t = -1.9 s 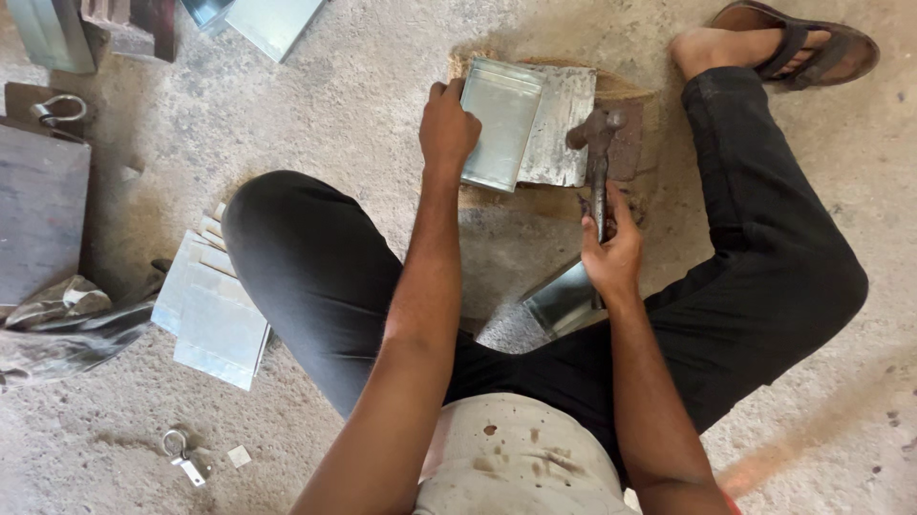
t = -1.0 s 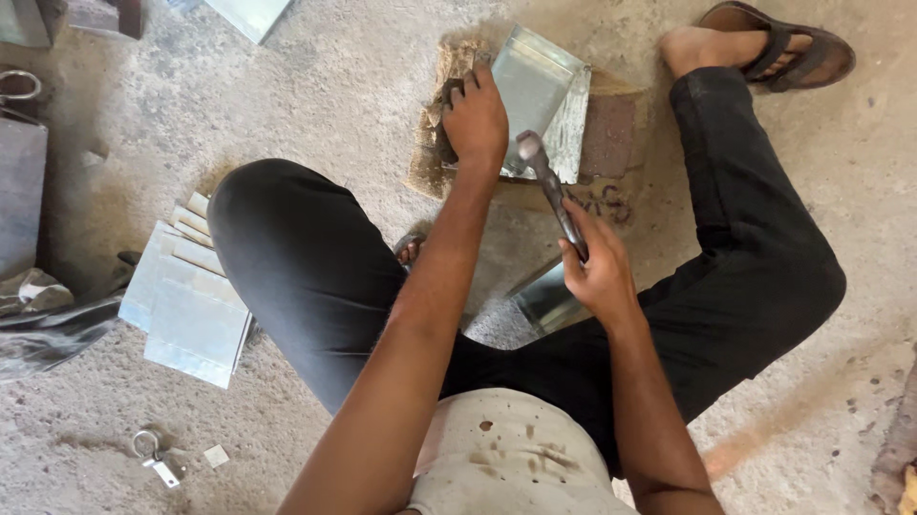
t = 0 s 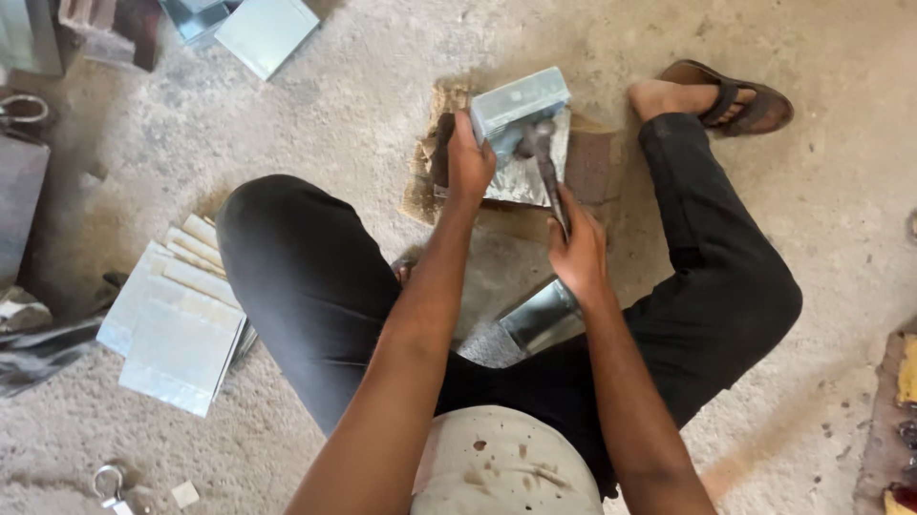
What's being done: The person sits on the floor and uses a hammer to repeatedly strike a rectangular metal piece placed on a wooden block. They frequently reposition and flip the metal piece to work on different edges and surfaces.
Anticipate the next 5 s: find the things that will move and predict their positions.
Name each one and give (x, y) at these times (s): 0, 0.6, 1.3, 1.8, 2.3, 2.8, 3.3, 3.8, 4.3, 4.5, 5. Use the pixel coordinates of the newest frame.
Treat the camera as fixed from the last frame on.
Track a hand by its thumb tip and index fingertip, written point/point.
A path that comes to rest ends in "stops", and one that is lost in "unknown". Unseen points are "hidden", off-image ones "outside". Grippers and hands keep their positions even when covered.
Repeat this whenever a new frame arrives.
ball-peen hammer: (550, 177) (538, 165) (525, 175) (523, 171) (522, 174) (574, 181) (584, 201) (599, 192) (595, 202) (645, 191) (580, 200)
folded sheet-metal box: (519, 109) (534, 105) (538, 93) (529, 96) (531, 95) (495, 99) (475, 130) (490, 140) (484, 144) (576, 100) (501, 97)
left hand: (484, 132)/(473, 103) (493, 137)/(480, 83) (513, 139)/(526, 104) (484, 136)/(519, 106) (484, 132)/(513, 104) (460, 109)/(431, 75) (532, 128)/(513, 133) (544, 108)/(521, 126) (537, 100)/(520, 127) (522, 85)/(531, 118) (527, 99)/(522, 95)
right hand: (557, 213)/(565, 175) (542, 210)/(545, 172) (524, 215)/(534, 187) (529, 204)/(533, 173) (533, 212)/(537, 180) (566, 217)/(582, 200) (571, 223)/(589, 204) (588, 237)/(609, 210) (581, 245)/(605, 219) (610, 253)/(649, 224) (569, 254)/(593, 218)

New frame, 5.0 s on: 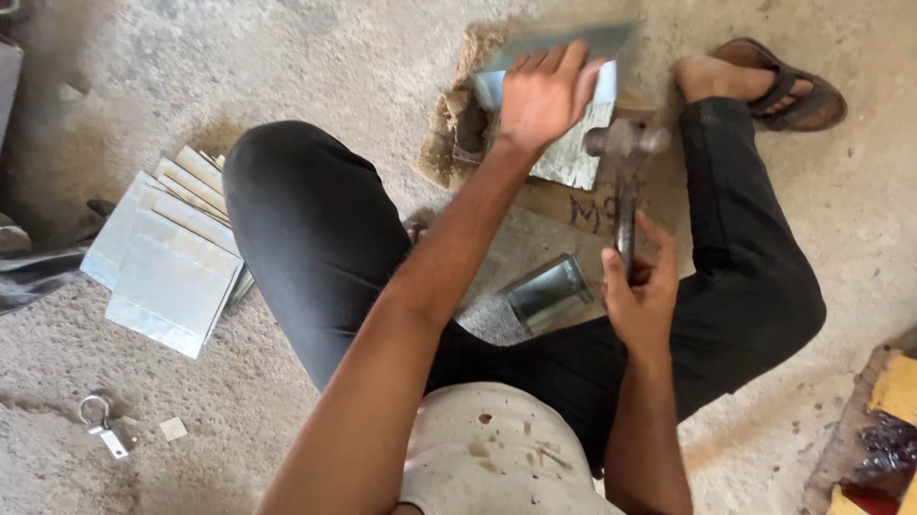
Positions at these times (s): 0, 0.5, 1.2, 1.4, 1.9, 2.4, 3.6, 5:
ball-peen hammer: (626, 197) (619, 188) (616, 193) (661, 186) (655, 187) (694, 200) (651, 177) (610, 201)
folded sheet-metal box: (552, 66) (532, 91) (553, 96) (549, 108) (554, 108) (615, 109) (563, 70) hidden
folded sheet-metal box: (547, 293) (547, 293) (547, 293) (547, 293) (547, 293) (547, 293) (547, 293) (569, 309)
left hand: (581, 73)/(575, 67) (525, 77)/(545, 50) (556, 90)/(578, 77) (560, 105)/(580, 85) (583, 96)/(586, 88) (561, 109)/(571, 65) (518, 84)/(510, 36) (557, 309)/(553, 297)
right hand: (605, 254)/(637, 219) (603, 216)/(624, 208) (599, 224)/(618, 204) (633, 232)/(659, 207) (627, 217)/(657, 197) (655, 235)/(697, 217) (623, 216)/(659, 189) (608, 241)/(620, 215)

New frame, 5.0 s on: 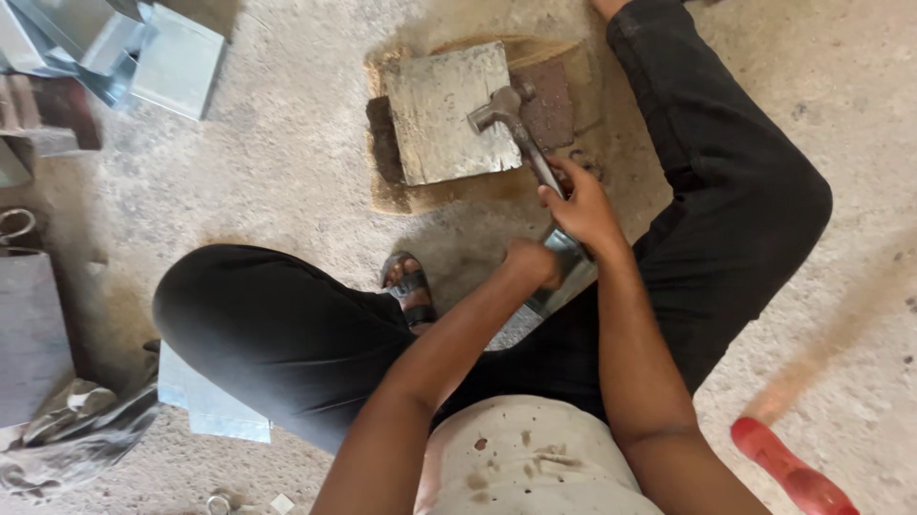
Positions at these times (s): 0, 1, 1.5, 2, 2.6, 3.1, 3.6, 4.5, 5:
ball-peen hammer: (530, 150) (535, 145) (531, 149) (517, 122) (558, 112) (552, 81) (539, 117) (471, 109) (458, 109)
folded sheet-metal box: (556, 266) (439, 192) (445, 121) (455, 123) (441, 98) (448, 92) (449, 98) (526, 62) (517, 58)
left hand: (537, 271)/(533, 260) (406, 164)/(420, 157) (443, 87)/(459, 49) (446, 88)/(472, 54) (461, 91)/(453, 52) (461, 73)/(456, 58) (457, 81)/(453, 61) (477, 101)/(457, 69) (473, 100)/(454, 70)
right hand: (543, 189)/(548, 159) (534, 171)/(539, 142) (528, 175)/(539, 143) (524, 164)/(539, 118) (549, 173)/(571, 122) (550, 146)/(568, 88) (539, 182)/(556, 128) (485, 194)/(490, 150) (487, 184)/(488, 137)

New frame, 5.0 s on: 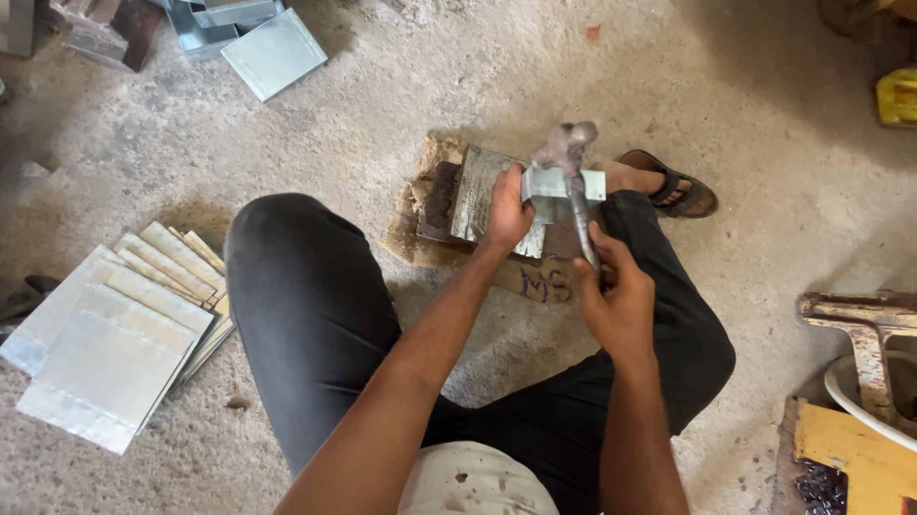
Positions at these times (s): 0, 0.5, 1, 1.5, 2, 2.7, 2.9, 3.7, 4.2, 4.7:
ball-peen hammer: (579, 203) (608, 229) (573, 267) (579, 263) (584, 236) (598, 271) (600, 266) (581, 225) (560, 225) (589, 244)
folded sheet-metal box: (563, 189) (529, 198) (510, 212) (527, 158) (533, 155) (504, 212) (488, 227) (504, 236) (505, 236) (524, 195)
left hand: (527, 201)/(528, 175) (496, 179)/(490, 144) (488, 185)/(486, 160) (513, 187)/(512, 151) (498, 184)/(491, 138) (473, 174)/(482, 137) (487, 174)/(485, 150) (499, 182)/(511, 156) (504, 185)/(513, 159) (527, 169)/(547, 153)
right hand: (576, 263)/(590, 231) (589, 272)/(608, 251) (560, 296)/(577, 272) (559, 302)/(587, 271) (567, 289)/(592, 261) (580, 296)/(600, 277) (582, 294)/(604, 272) (575, 272)/(594, 238) (564, 282)/(577, 255) (574, 281)/(591, 259)

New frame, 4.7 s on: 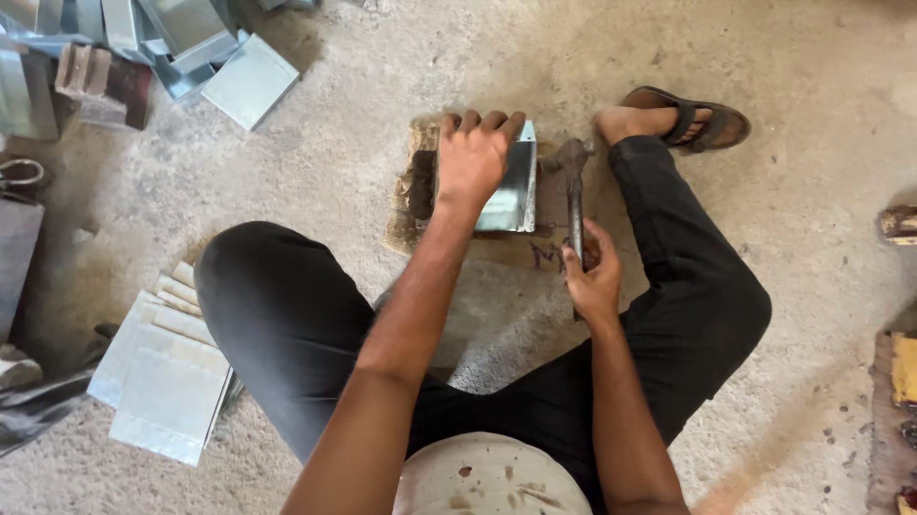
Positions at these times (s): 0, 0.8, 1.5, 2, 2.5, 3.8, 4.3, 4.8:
ball-peen hammer: (575, 207) (584, 183) (569, 221) (576, 215) (548, 180) (625, 167) (579, 216) (489, 181)
folded sheet-metal box: (494, 172) (504, 158) (500, 152) (457, 185) (468, 192) (473, 172) (471, 168) (533, 148)
left hand: (489, 144)/(509, 122) (498, 143)/(501, 136) (493, 137)/(493, 125) (483, 170)/(496, 165) (473, 158)/(490, 135) (498, 160)/(497, 154) (489, 154)/(493, 134) (497, 164)/(479, 129)
right hand: (564, 250)/(581, 223) (587, 240)/(612, 189) (560, 253)/(580, 214) (565, 252)/(585, 219) (552, 233)/(566, 196) (593, 245)/(628, 207) (569, 278)/(596, 236) (511, 243)/(521, 197)

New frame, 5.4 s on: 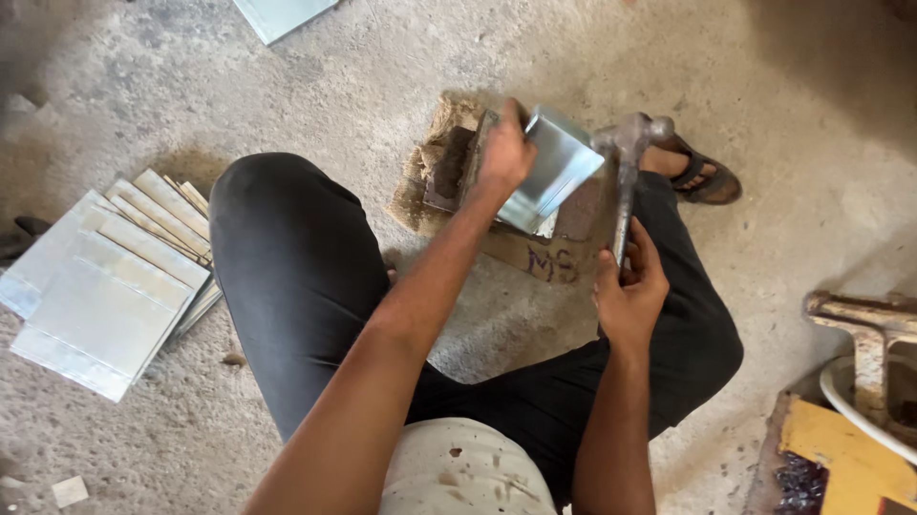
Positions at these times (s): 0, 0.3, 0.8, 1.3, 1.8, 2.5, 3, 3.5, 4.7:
ball-peen hammer: (625, 197) (587, 227) (598, 224) (726, 225) (610, 241) (598, 208) (607, 192) (595, 232) (579, 179)
folded sheet-metal box: (552, 169) (523, 167) (497, 147) (519, 144) (523, 151) (594, 139) (587, 146) (522, 128) (579, 112)
left hand: (515, 146)/(517, 112) (502, 149)/(491, 119) (530, 178)/(540, 158) (571, 125)/(547, 133) (581, 128)/(549, 153) (541, 111)/(542, 146) (541, 111)/(536, 146) (554, 157)/(536, 148) (650, 74)/(619, 90)
right hand: (602, 252)/(628, 219) (578, 261)/(601, 238) (583, 257)/(603, 235) (656, 292)/(704, 272) (589, 300)/(614, 272) (597, 274)/(621, 239) (599, 255)/(623, 218) (581, 273)/(601, 247) (580, 207)/(563, 214)

